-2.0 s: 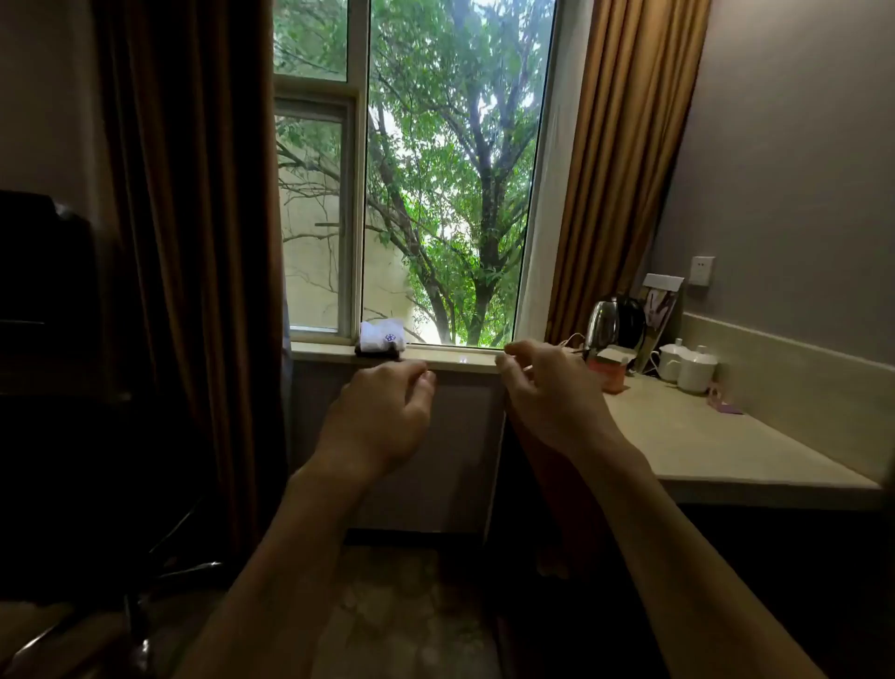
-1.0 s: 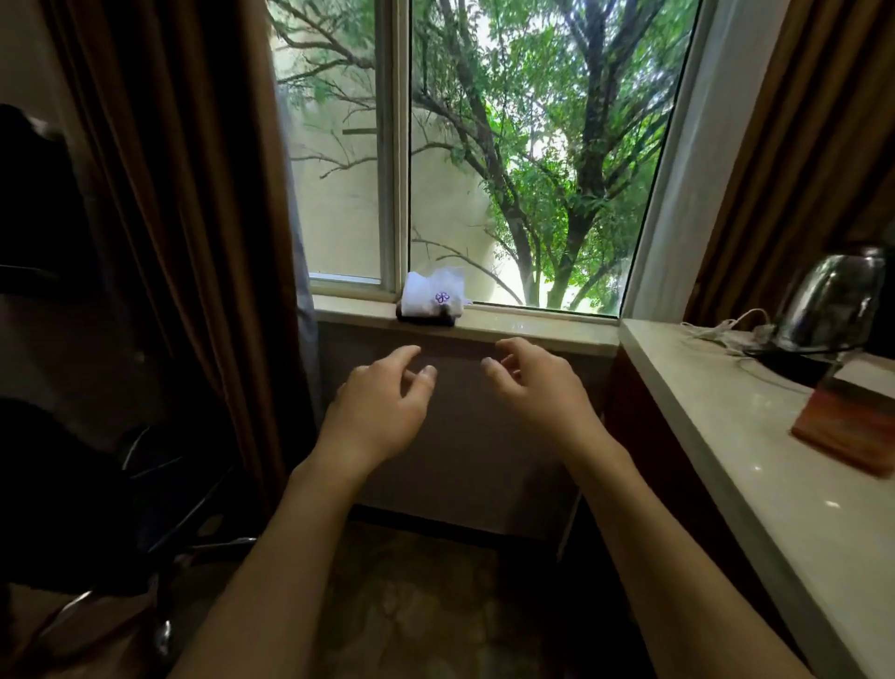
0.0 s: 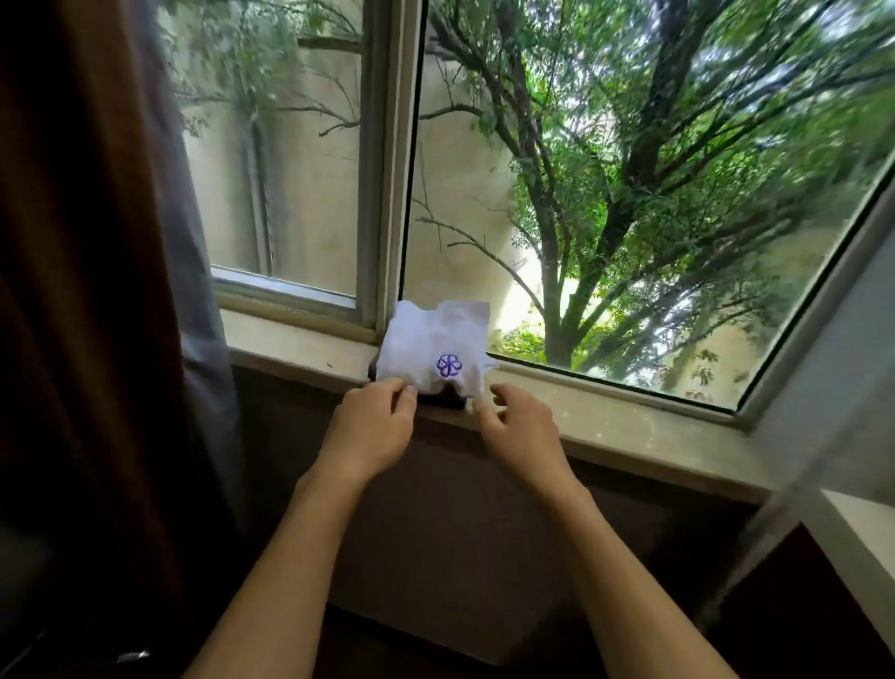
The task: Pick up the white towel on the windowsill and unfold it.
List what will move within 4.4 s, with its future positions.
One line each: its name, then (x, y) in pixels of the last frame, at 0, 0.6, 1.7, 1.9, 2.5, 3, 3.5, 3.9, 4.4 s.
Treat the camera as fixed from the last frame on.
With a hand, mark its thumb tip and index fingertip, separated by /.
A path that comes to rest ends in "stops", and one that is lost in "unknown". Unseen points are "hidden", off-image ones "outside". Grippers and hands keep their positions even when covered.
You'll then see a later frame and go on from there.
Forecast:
white towel with purple flower: (435, 349) (440, 347) (451, 312) (475, 292) (582, 380) (582, 374) (582, 382) (587, 375) (585, 371)
left hand: (408, 385)/(411, 399) (414, 337)/(400, 342) (433, 288)/(426, 269) (453, 267)/(447, 254) (558, 366)/(561, 362) (565, 341)/(565, 318) (600, 362)/(588, 365) (612, 336)/(607, 347) (617, 333)/(614, 332)
right hand: (477, 394)/(483, 398) (477, 348)/(482, 360) (477, 304)/(480, 291) (501, 290)/(507, 276) (608, 379)/(615, 374) (610, 363)/(612, 347) (610, 379)/(618, 375) (612, 347)/(603, 358) (607, 347)/(613, 354)

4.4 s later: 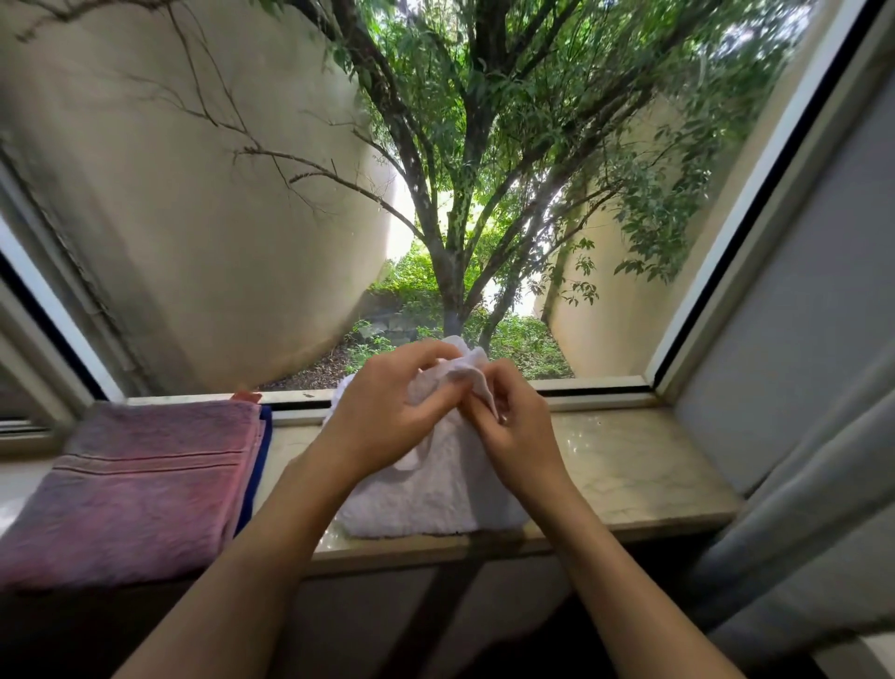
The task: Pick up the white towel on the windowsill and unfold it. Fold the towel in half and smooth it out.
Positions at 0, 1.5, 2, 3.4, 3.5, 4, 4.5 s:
white towel with purple flower: (431, 451) (463, 379) (455, 416) (476, 419) (477, 418) (482, 430) (461, 415)
left hand: (469, 375)/(467, 363) (404, 314)/(408, 325) (461, 286)/(447, 310) (401, 426)/(393, 360) (382, 414)/(394, 348) (353, 430)/(341, 427) (303, 280)/(312, 283)
right hand: (462, 389)/(473, 401) (521, 226)/(526, 209) (480, 304)/(483, 324) (589, 268)/(592, 292) (587, 267)/(589, 297) (597, 290)/(593, 307) (557, 297)/(552, 317)

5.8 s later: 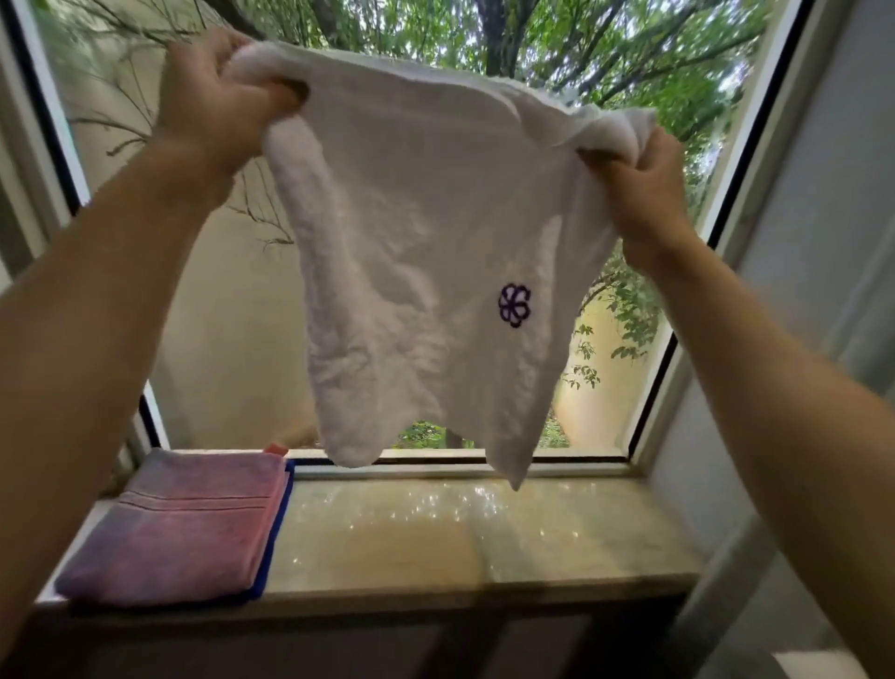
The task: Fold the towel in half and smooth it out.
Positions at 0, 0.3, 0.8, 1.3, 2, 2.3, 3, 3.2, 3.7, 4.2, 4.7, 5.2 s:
white towel with purple flower: (436, 259) (440, 366) (428, 373) (428, 368) (443, 422) (440, 508) (442, 537) (447, 533) (451, 538) (451, 517) (449, 519) (452, 542)
left hand: (303, 87)/(282, 67) (319, 215)/(311, 218) (319, 221)/(325, 226) (328, 218)/(333, 224) (318, 314)/(328, 323) (342, 428)/(344, 442) (347, 448)/(356, 453) (345, 441)/(345, 455) (357, 461)/(365, 461) (347, 444)/(346, 464) (353, 455)/(360, 457) (342, 469)/(343, 489)
right hand: (579, 151)/(585, 143) (560, 264)/(561, 253) (549, 273)/(548, 271) (561, 277)/(566, 272) (578, 344)/(567, 344) (556, 443)/(549, 448) (534, 456)/(530, 456) (539, 458)/(538, 462) (536, 483)/(537, 482) (548, 467)/(547, 468) (533, 475)/(527, 475) (544, 491)/(544, 499)

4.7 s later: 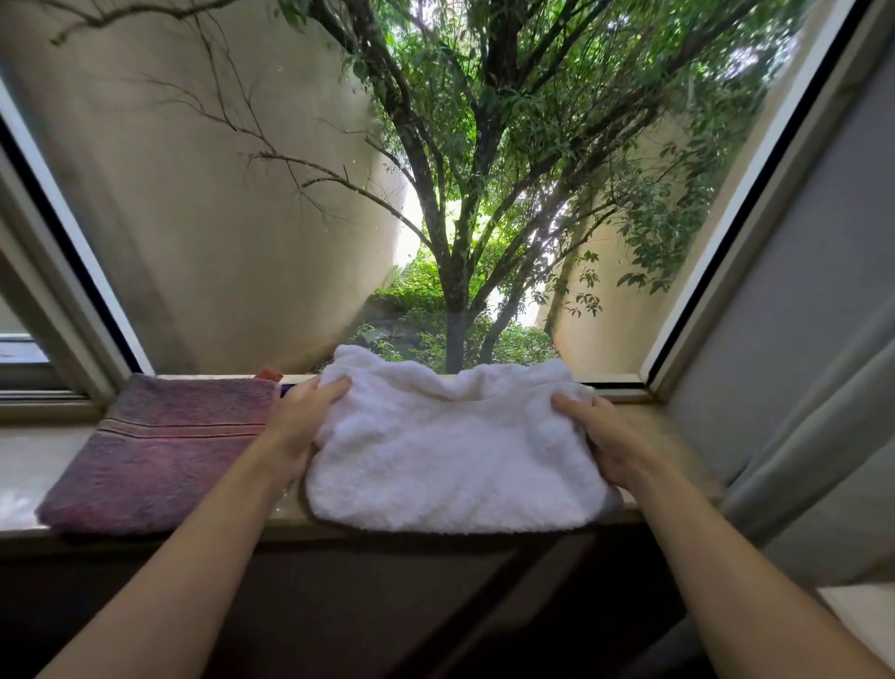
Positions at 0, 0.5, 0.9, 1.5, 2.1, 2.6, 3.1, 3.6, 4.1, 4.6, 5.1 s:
white towel with purple flower: (457, 447) (460, 469) (466, 495) (455, 490) (462, 475) (465, 461) (462, 485) (463, 477) (455, 475) stops
left hand: (352, 380)/(360, 383) (341, 395)/(343, 416) (348, 422)/(357, 435) (333, 399)/(342, 407) (362, 399)/(351, 399) (355, 381)/(353, 375) (350, 399)/(332, 423) (343, 373)/(334, 384) (560, 426)/(565, 398) (558, 401)/(547, 406) (573, 391)/(562, 391)
right hand: (549, 401)/(541, 401) (560, 418)/(559, 425) (558, 451)/(556, 449) (578, 407)/(573, 422) (560, 424)/(562, 421) (582, 411)/(580, 396) (578, 415)/(585, 415) (563, 393)/(569, 399) (563, 423)/(567, 414) (586, 402)/(570, 403) (578, 400)/(582, 404)

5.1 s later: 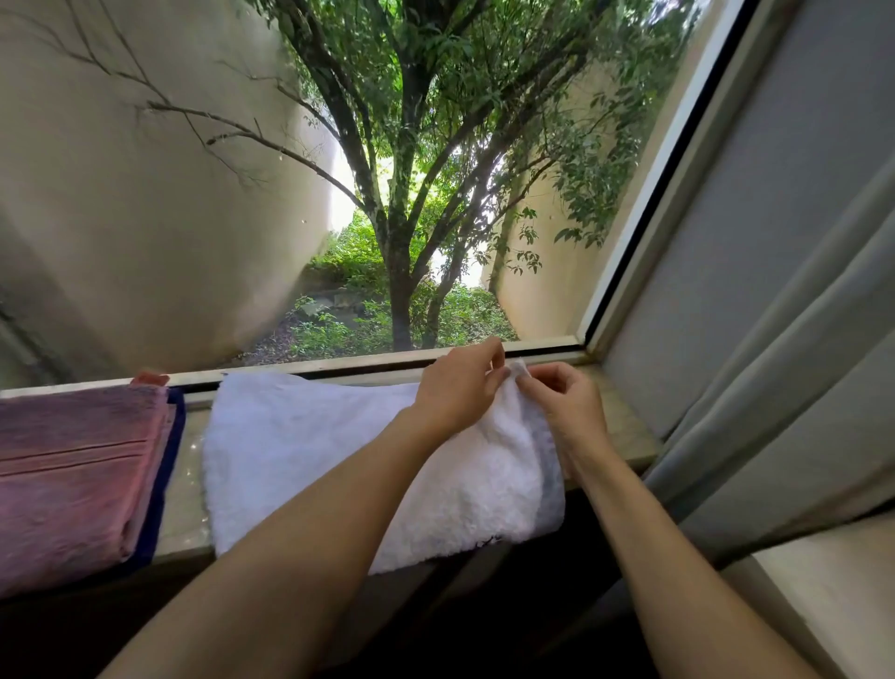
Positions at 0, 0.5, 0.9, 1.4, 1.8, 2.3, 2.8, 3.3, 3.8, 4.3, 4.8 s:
white towel with purple flower: (385, 466) (392, 469) (400, 469) (405, 467) (405, 466) (409, 468) (405, 465) (409, 457) (411, 304) (402, 288) (406, 207)
left hand: (509, 362)/(498, 362) (489, 367)/(496, 364) (438, 389)/(423, 372) (454, 405)/(461, 379) (445, 390)/(425, 379) (404, 427)/(385, 424) (284, 397)/(252, 404) (229, 355)/(238, 366) (142, 77)/(170, 92) (132, 48)/(170, 58) outside
right hand: (514, 371)/(519, 375) (516, 382)/(524, 375) (533, 367)/(542, 364) (536, 364)/(547, 358) (531, 357)/(543, 352) (543, 350)/(556, 348) (554, 352)/(565, 349) (571, 345)/(582, 343) (628, 162)/(657, 149) (623, 143)/(649, 129) outside

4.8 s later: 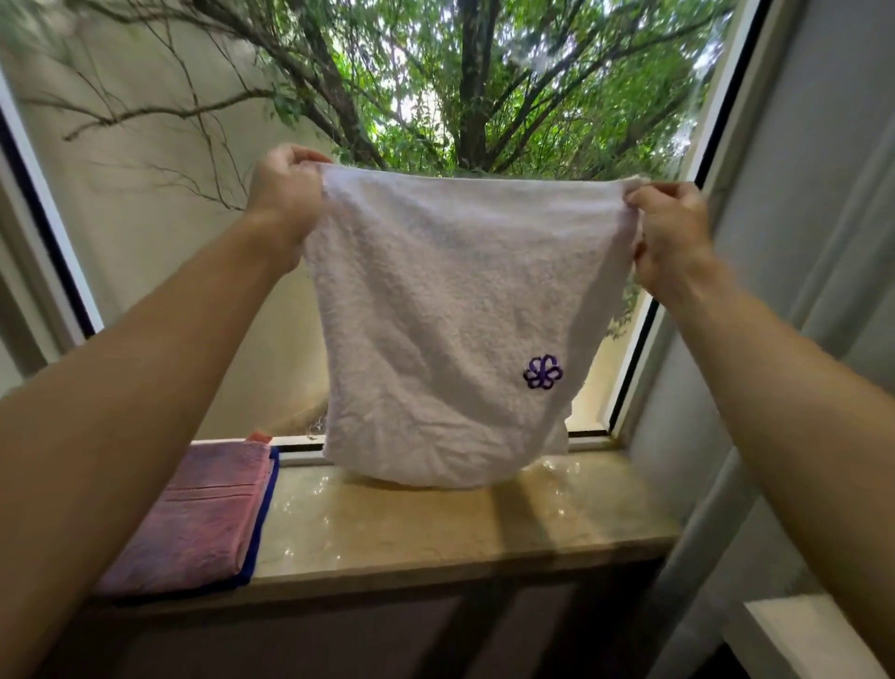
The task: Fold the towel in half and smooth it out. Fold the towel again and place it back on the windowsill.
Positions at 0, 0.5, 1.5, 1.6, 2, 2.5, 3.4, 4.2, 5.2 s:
white towel with purple flower: (461, 322) (463, 313) (458, 510) (459, 537) (458, 555) (459, 530) (460, 535) stops
left hand: (312, 166)/(330, 161) (298, 146)/(310, 147) (324, 412)/(329, 413) (335, 443)/(343, 449) (339, 493)/(354, 497) (344, 441)/(334, 447) (357, 481)/(326, 466) (358, 525)/(321, 521) (353, 530)/(344, 536)
right hand: (623, 198)/(640, 189) (630, 181)/(648, 180) (621, 431)/(625, 432) (616, 455)/(619, 458) (592, 491)/(593, 487) (565, 443)/(571, 442) (582, 487)/(598, 491) (581, 546)/(597, 566) (585, 530)/(594, 537)

